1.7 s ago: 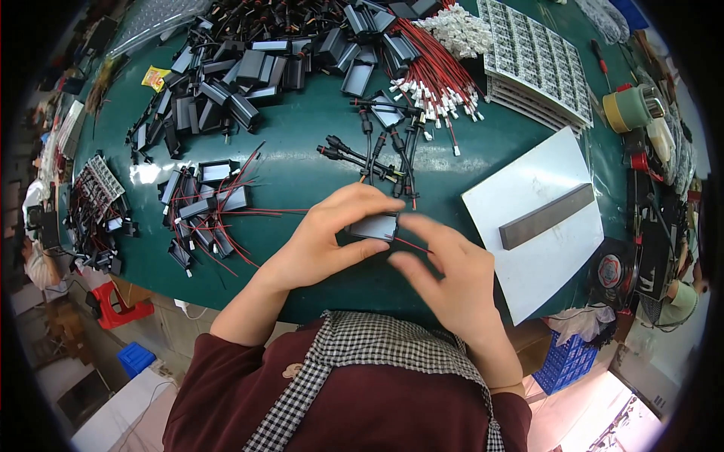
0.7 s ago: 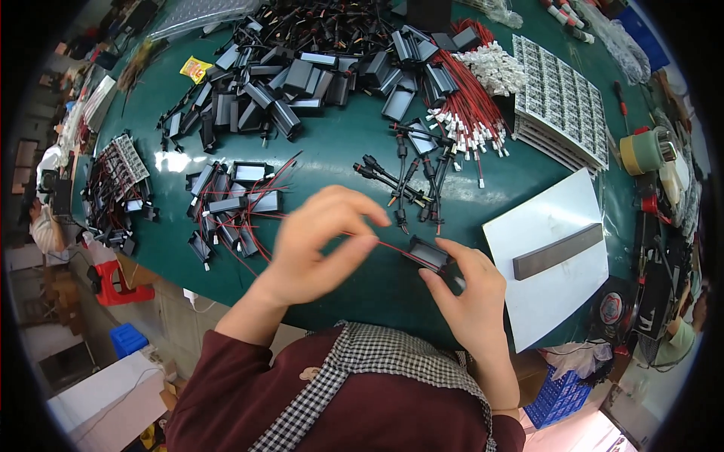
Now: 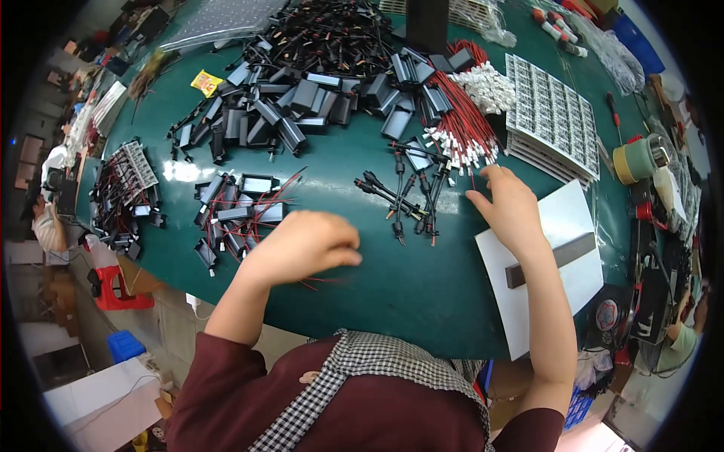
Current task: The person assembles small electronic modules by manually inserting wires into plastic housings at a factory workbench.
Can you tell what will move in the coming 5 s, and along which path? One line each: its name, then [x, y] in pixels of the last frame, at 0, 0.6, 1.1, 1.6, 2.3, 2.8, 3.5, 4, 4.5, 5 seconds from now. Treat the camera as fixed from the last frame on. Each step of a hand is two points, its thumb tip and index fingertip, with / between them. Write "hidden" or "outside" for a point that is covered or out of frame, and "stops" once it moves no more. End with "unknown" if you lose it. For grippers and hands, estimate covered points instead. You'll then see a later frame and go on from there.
black plastic housing: [323, 259] [274, 246] stops
red wire with white connector: [322, 280] [298, 265] stops
black plastic housing: hidden hidden [380, 232] [393, 247] [397, 258] [399, 264] [405, 266] [416, 263] stops
red wire with white connector: [472, 179] [428, 275] [412, 267] [436, 261] [434, 263] [430, 262] [435, 267] [430, 269] [425, 271] [423, 275]
left hand: [356, 252]/[339, 245] [278, 141]/[278, 117] [370, 221]/[394, 215] [402, 268]/[413, 233] [399, 265]/[411, 241] [390, 266]/[414, 248] [389, 265]/[405, 246] [388, 263]/[418, 243] [406, 277]/[416, 243] [410, 282]/[410, 269]
right hand: [474, 193]/[484, 178] [451, 312]/[459, 309] [414, 275]/[420, 271] [445, 269]/[445, 261] [439, 269]/[442, 266] [431, 270]/[438, 266] [388, 296]/[434, 231] [404, 278]/[430, 224] [406, 281]/[434, 223] [405, 283]/[426, 228]

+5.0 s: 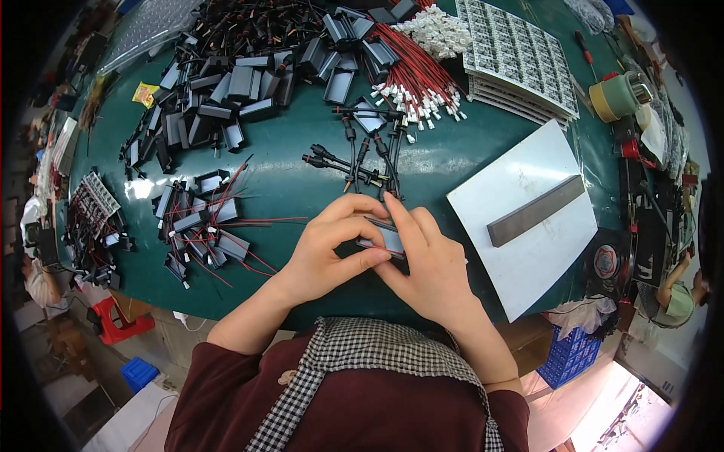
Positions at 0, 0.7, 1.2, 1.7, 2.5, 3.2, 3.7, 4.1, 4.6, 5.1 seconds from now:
black plastic housing: [386, 238] [406, 233] [144, 224] hidden hidden hidden hidden hidden hidden hidden
red wire with white connector: [390, 252] [389, 241] [129, 237] hidden hidden hidden hidden hidden hidden hidden
black plastic housing: [233, 136] [233, 136] [233, 136] [233, 136] [343, 195] [373, 209] [370, 207] [370, 208] [369, 220] [386, 224]
red wire with white connector: hidden hidden hidden [428, 120] [406, 200] [407, 222] [404, 226] [403, 226] [411, 228] [415, 256]
left hand: [382, 258]/[379, 243] [358, 234]/[349, 229] [117, 242]/[113, 254] [256, 176]/[231, 184] [337, 200]/[341, 154] [355, 208]/[378, 185] [357, 207]/[374, 180] [356, 208]/[376, 182] [378, 225]/[379, 188] [365, 200]/[381, 194]
right hand: [378, 258]/[390, 195] [408, 250]/[413, 211] [422, 225]/[424, 185] [426, 161]/[432, 156] [414, 214]/[422, 210] [408, 232]/[408, 220] [408, 232]/[409, 225] [407, 230]/[405, 230] [381, 256]/[406, 203] [402, 221]/[392, 220]

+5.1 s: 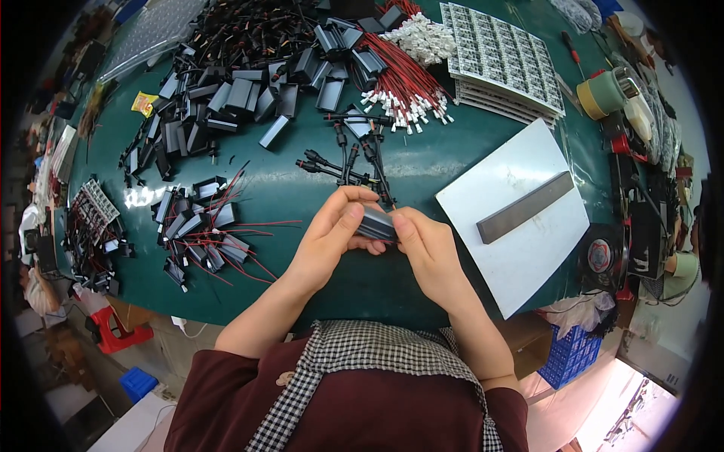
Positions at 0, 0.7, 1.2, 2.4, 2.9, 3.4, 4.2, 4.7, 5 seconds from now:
black plastic housing: [377, 225] [382, 222] [255, 228] hidden hidden hidden hidden hidden hidden
red wire with white connector: [406, 255] [412, 293] [192, 219] hidden hidden hidden hidden hidden hidden
black plastic housing: [274, 131] [274, 131] [274, 131] [301, 154] [311, 187] [310, 192] [362, 215] [371, 237] [370, 236]
red wire with white connector: hidden hidden hidden [402, 226] [389, 225] [389, 237] [406, 231] [397, 230] [396, 230]
left hand: [356, 202]/[371, 197] [380, 245]/[384, 226] [122, 218]/[139, 214] [304, 166]/[300, 124] [297, 180]/[319, 150] [300, 171]/[334, 164] [366, 241]/[369, 171] [365, 259]/[387, 217] [368, 255]/[390, 217]
right hand: [392, 222]/[383, 222] [412, 207]/[393, 232] [407, 213]/[405, 209] [412, 259]/[423, 248] [400, 234]/[409, 232] [388, 254]/[398, 232] [416, 233]/[411, 227] [405, 233]/[409, 226] [405, 234]/[410, 227]

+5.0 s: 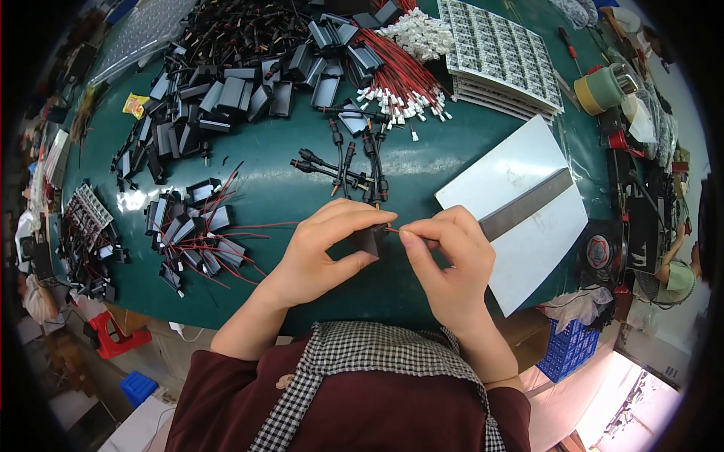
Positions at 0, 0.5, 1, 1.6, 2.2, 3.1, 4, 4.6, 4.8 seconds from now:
black plastic housing: [370, 238] [374, 237] [379, 238] [390, 235] [383, 231] [385, 226] [391, 224] [393, 228] [405, 227]
red wire with white connector: [396, 232] [392, 236] [400, 248] [390, 252] [398, 245] [409, 236] [399, 233] [403, 242] [370, 230]
left hand: [368, 256]/[390, 217] [360, 241]/[379, 216] [356, 239]/[360, 223] [366, 252]/[384, 237] [392, 260]/[395, 238] [374, 242]/[377, 221] [377, 248]/[378, 231] [374, 237]/[361, 232] [324, 222]/[315, 222]
right hand: [405, 235]/[410, 228] [398, 241]/[404, 237] [360, 277]/[396, 194] [377, 252]/[400, 188] [396, 246]/[389, 193] [416, 247]/[417, 231] [392, 259]/[408, 193] [402, 248]/[411, 216] [412, 248]/[422, 217]

